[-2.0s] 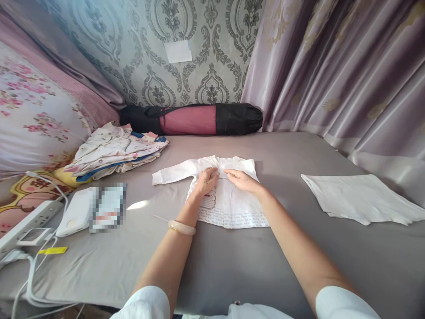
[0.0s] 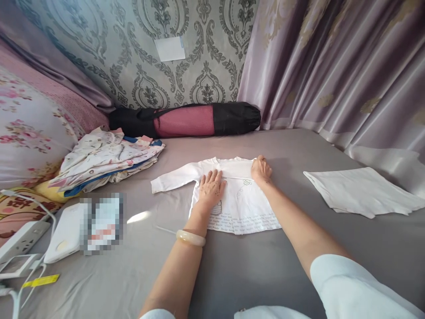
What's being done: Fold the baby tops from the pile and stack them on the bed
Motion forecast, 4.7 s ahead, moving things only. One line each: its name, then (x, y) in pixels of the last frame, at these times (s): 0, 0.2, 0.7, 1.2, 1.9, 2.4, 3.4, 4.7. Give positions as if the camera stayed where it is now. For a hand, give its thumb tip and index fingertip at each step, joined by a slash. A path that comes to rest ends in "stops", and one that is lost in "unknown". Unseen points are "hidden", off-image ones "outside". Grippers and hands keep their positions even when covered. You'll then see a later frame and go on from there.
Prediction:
left hand: (224, 182)/(221, 172) (222, 181)/(219, 171) (223, 183)/(218, 173) (222, 193)/(215, 181) (209, 185)/(210, 182) (196, 180)/(200, 178) (163, 184)/(156, 189) (190, 164)/(197, 165)
right hand: (258, 160)/(258, 160) (257, 161)/(256, 159) (235, 165)/(237, 158) (228, 164)/(235, 158) (210, 168)/(211, 159) (210, 168)/(211, 160) (198, 169)/(201, 162) (224, 162)/(215, 162)

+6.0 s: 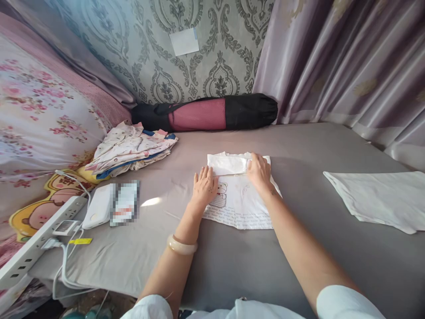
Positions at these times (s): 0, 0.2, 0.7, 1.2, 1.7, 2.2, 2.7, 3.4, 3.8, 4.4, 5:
left hand: (217, 177)/(212, 168) (221, 169)/(218, 161) (223, 159)/(217, 153) (223, 158)/(221, 151) (230, 168)/(227, 159) (225, 172)/(223, 162) (222, 180)/(221, 169) (221, 192)/(219, 181) (221, 193)/(219, 182) (219, 205)/(217, 190) (231, 222)/(235, 204)
right hand: (250, 163)/(249, 156) (233, 168)/(233, 159) (229, 172)/(231, 162) (232, 167)/(231, 163) (238, 166)/(235, 160) (249, 169)/(247, 160) (253, 163)/(249, 164) (252, 171)/(250, 161) (251, 178)/(249, 167) (252, 200)/(250, 185) (242, 221)/(234, 204)

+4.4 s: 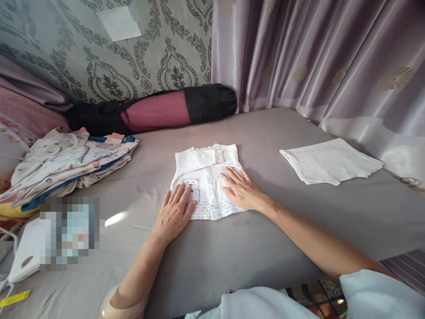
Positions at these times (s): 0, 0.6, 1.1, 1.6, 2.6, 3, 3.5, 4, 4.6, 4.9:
white baby top with bear print: (210, 182) (210, 182) (210, 182) (211, 182) (209, 167) (210, 162) stops
left hand: (194, 203)/(190, 188) (207, 216)/(209, 198) (170, 197)/(166, 192) (179, 205)/(181, 198) (175, 176)/(180, 168) (174, 159)/(179, 155) (191, 167)/(185, 158) (197, 161)/(191, 155) (206, 159)/(203, 153) (205, 157)/(205, 151)
right hand: (225, 189)/(221, 175) (217, 212)/(208, 197) (255, 175)/(254, 173) (248, 197)/(249, 199) (248, 164)/(242, 163) (244, 148)/(239, 149) (238, 145)/(237, 144) (228, 147)/(226, 143) (210, 161)/(208, 152) (210, 158)/(205, 150)

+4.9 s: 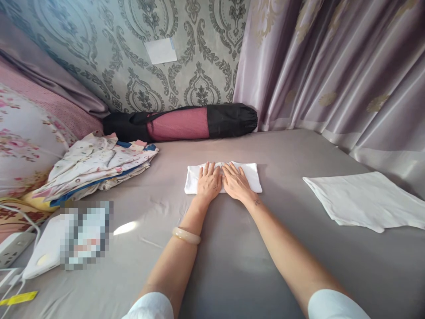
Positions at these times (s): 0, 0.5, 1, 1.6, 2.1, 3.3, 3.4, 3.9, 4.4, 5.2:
left hand: (220, 175)/(220, 168) (212, 175)/(205, 168) (201, 176)/(193, 169) (201, 176)/(193, 169) (209, 175)/(203, 167) (167, 175)/(166, 172) stops
right hand: (225, 176)/(221, 167) (233, 173)/(236, 165) (244, 173)/(251, 166) (240, 173)/(247, 166) (233, 174)/(238, 165) (223, 172)/(225, 165) (218, 172)/(220, 164) (213, 173)/(215, 166) (205, 175)/(208, 166) (196, 176)/(202, 166)

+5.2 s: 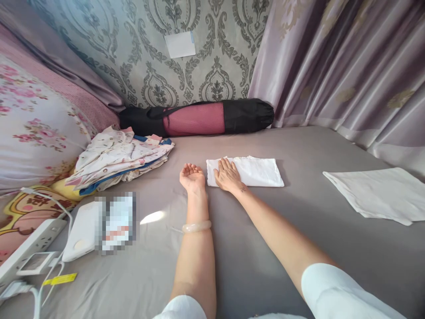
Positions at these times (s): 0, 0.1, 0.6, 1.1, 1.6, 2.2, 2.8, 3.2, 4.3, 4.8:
left hand: (186, 169)/(186, 166) (185, 167)/(186, 166) (182, 167)/(184, 166) (193, 158)/(198, 156) (216, 154)/(219, 155) (237, 169)/(234, 161) (234, 167)/(228, 161) (235, 168)/(227, 163) (221, 165)/(213, 159) (239, 172)/(233, 163)
right hand: (216, 170)/(220, 161) (215, 169)/(219, 161) (204, 172)/(207, 162) (214, 168)/(214, 159) (220, 172)/(219, 164) (246, 170)/(244, 161) (253, 167)/(255, 160) (252, 168)/(254, 161) (263, 165)/(266, 158) (245, 170)/(243, 162)

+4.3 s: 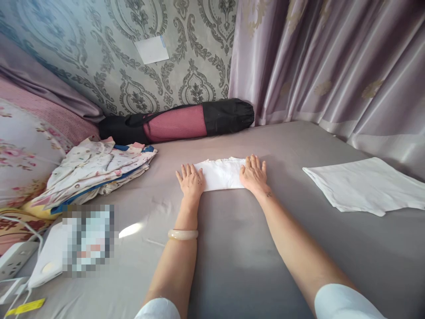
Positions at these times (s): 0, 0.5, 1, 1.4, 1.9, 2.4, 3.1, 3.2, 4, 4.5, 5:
white baby top with bear print: (224, 175) (224, 175) (224, 175) (224, 175) (224, 174) (224, 174) (225, 158) (225, 159) (228, 192) (228, 193) (227, 189)
left hand: (201, 170)/(194, 163) (220, 174)/(214, 166) (215, 176)/(216, 167) (216, 170)/(209, 164) (202, 167)/(203, 163) (202, 168)/(203, 164) (195, 152)/(198, 150) (195, 155)/(199, 153) (195, 207)/(212, 201) (210, 209)/(211, 207) (226, 188)/(223, 176)
right hand: (243, 166)/(247, 158) (225, 172)/(225, 164) (219, 176)/(216, 166) (230, 167)/(232, 160) (239, 162)/(238, 159) (242, 164)/(240, 160) (252, 147)/(247, 142) (254, 151)/(248, 147) (265, 199)/(245, 193) (255, 200)/(251, 204) (230, 188)/(226, 175)

